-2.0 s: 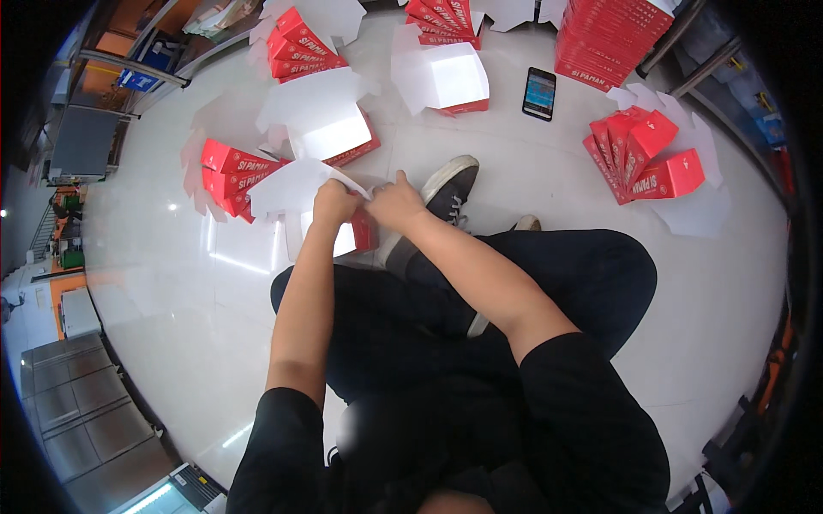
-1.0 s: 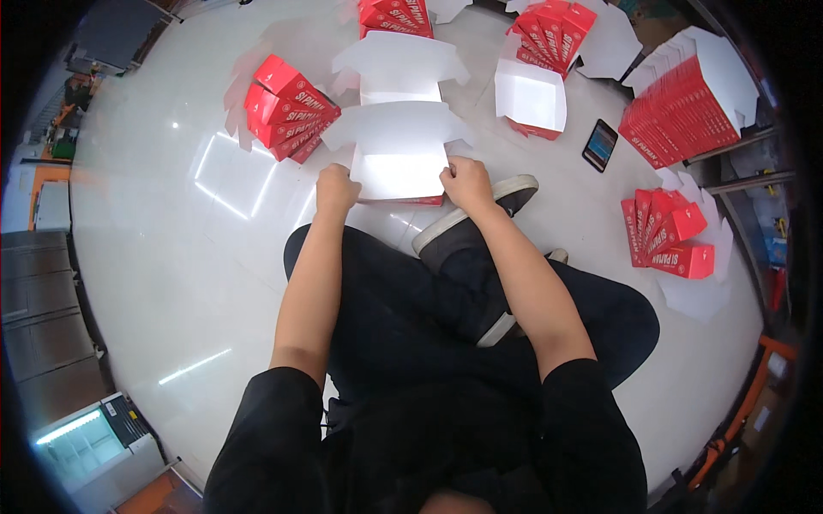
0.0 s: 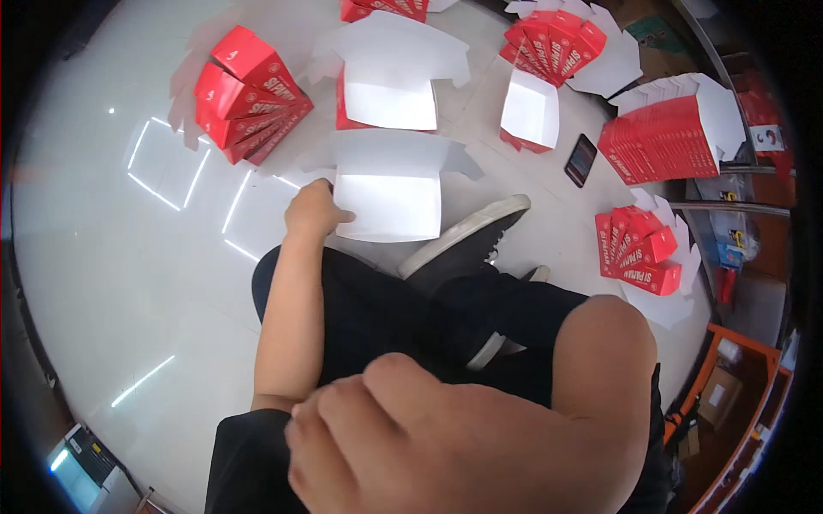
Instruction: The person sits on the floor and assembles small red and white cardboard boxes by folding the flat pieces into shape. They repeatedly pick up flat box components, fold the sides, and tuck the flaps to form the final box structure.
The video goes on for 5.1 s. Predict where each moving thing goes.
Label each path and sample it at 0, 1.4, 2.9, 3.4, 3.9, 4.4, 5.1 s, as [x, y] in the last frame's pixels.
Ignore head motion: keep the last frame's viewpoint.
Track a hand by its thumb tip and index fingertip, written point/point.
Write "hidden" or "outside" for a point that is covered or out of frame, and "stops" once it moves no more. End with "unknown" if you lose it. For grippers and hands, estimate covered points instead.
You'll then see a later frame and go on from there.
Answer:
red and white cardboard box: [388, 94] [458, 197] [394, 178] [383, 182] [370, 180] [362, 192] [362, 191]
left hand: [349, 219]/[328, 193] [392, 194]/[393, 204] [337, 177]/[334, 165] [335, 178]/[331, 168] [440, 187]/[413, 186] [424, 178]/[414, 176] [427, 176]/[421, 171]
right hand: [407, 446]/[422, 432] [398, 262]/[402, 258] [448, 195]/[448, 179] [440, 208]/[437, 195] [438, 207]/[442, 200] [433, 200]/[437, 189] [431, 219]/[438, 193]

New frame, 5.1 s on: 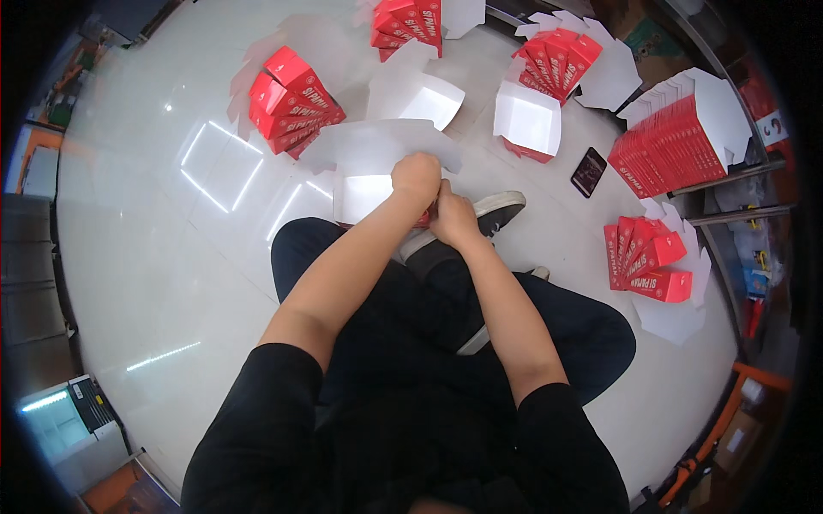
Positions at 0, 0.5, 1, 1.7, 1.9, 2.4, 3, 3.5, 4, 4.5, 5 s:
red and white cardboard box: [423, 98] [423, 98] [423, 98] [420, 70] [417, 27] [379, 159] [379, 166] [366, 173] [358, 179] [350, 172] [344, 174]
left hand: [430, 177]/[425, 174] [378, 160]/[351, 175] [343, 175]/[333, 190] [352, 203]/[341, 194] [333, 180]/[316, 178] [343, 178]/[346, 178] [336, 179]/[331, 182] [329, 184]/[322, 184] [329, 160]/[311, 152] [398, 176]/[385, 173] [404, 165]/[388, 158]
right hand: [432, 215]/[439, 192] [437, 188]/[443, 190] [454, 180]/[453, 183] [440, 101]/[439, 95] [434, 62]/[433, 52] [409, 182]/[425, 144] [437, 161]/[436, 152] [420, 178]/[421, 160] [405, 201]/[412, 184] [403, 220]/[408, 202] [404, 221]/[402, 213]

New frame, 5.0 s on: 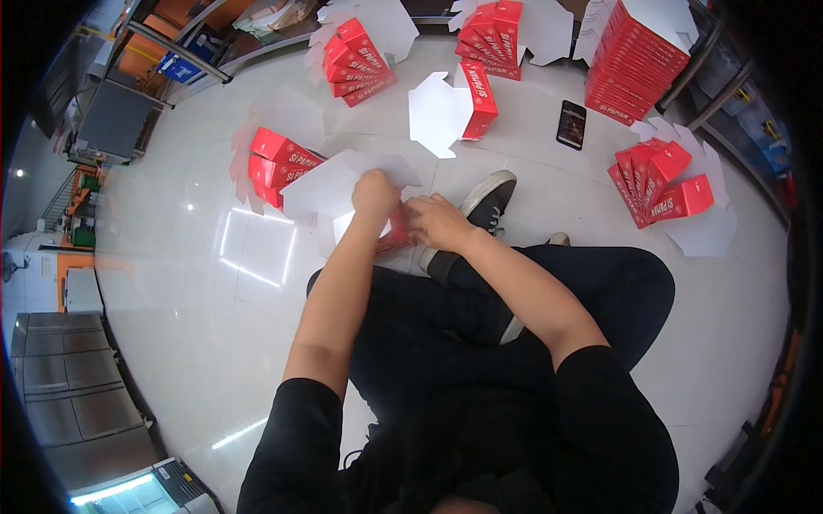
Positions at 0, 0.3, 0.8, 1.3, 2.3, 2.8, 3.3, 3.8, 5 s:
red and white cardboard box: [347, 215] [349, 216] [359, 211] [371, 204] [371, 206] [371, 206] [371, 206] [371, 206] hidden
red and white cardboard box: [457, 108] [457, 108] [457, 108] [457, 108] [445, 196] [483, 208] [489, 207] [502, 206] [403, 204]
left hand: [398, 189]/[384, 188] [394, 187]/[388, 186] [321, 213]/[310, 228] [337, 220]/[333, 231] [447, 227]/[398, 184] [488, 242]/[439, 180] [489, 239]/[445, 181] [500, 244]/[460, 181] [346, 228]/[340, 208]
right hand: [415, 237]/[410, 231] [417, 236]/[413, 232] [406, 227]/[407, 217] [427, 180]/[419, 155] [476, 238]/[470, 221] [502, 206]/[506, 194] [506, 202]/[506, 194] [501, 207]/[509, 203] [464, 177]/[476, 172]

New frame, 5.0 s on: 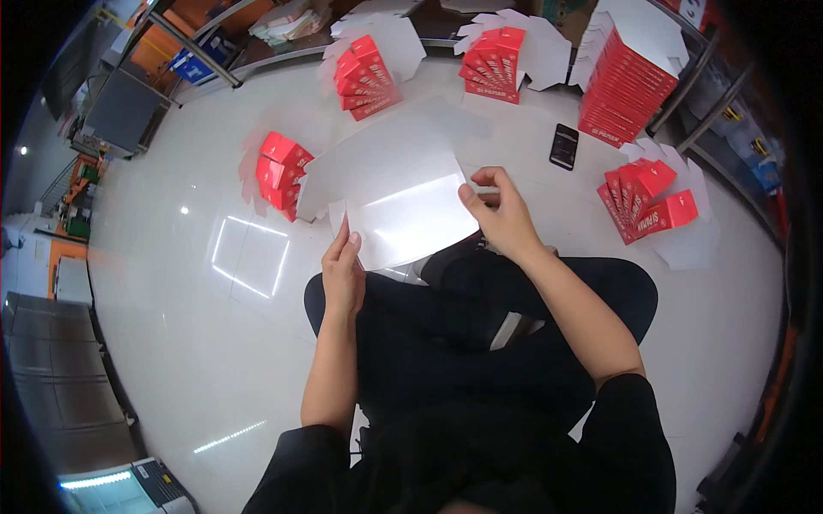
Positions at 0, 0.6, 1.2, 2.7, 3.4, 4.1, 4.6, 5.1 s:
red and white cardboard box: [405, 209] [367, 194] [358, 214] [347, 220] [370, 216] [400, 198] [401, 192] [397, 190]
left hand: [351, 230]/[345, 212] [329, 202]/[333, 208] [331, 229]/[326, 220] [394, 203]/[384, 199] [349, 202]/[341, 207] [364, 216]/[362, 212] [368, 211]/[355, 203] [356, 198]/[337, 198]
right hand: [463, 187]/[473, 184] [403, 171]/[412, 169] [401, 198]/[400, 188] [407, 236]/[407, 231] [412, 226]/[418, 224] [441, 192]/[442, 185] [476, 190]/[484, 170] [683, 217]/[686, 226]

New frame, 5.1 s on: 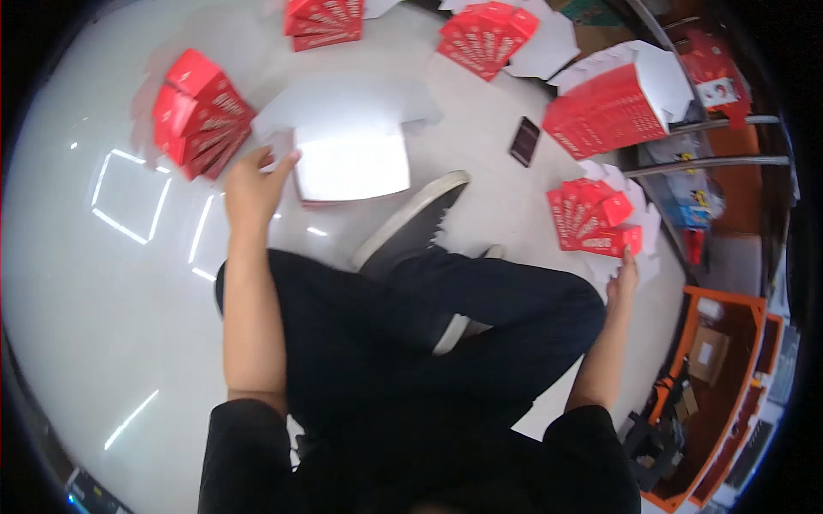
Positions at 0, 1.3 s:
red and white cardboard box: [621, 242] [365, 143]
left hand: [295, 157]/[264, 151] [301, 153]/[298, 131]
right hand: [627, 246]/[625, 252] [439, 126]/[430, 121]

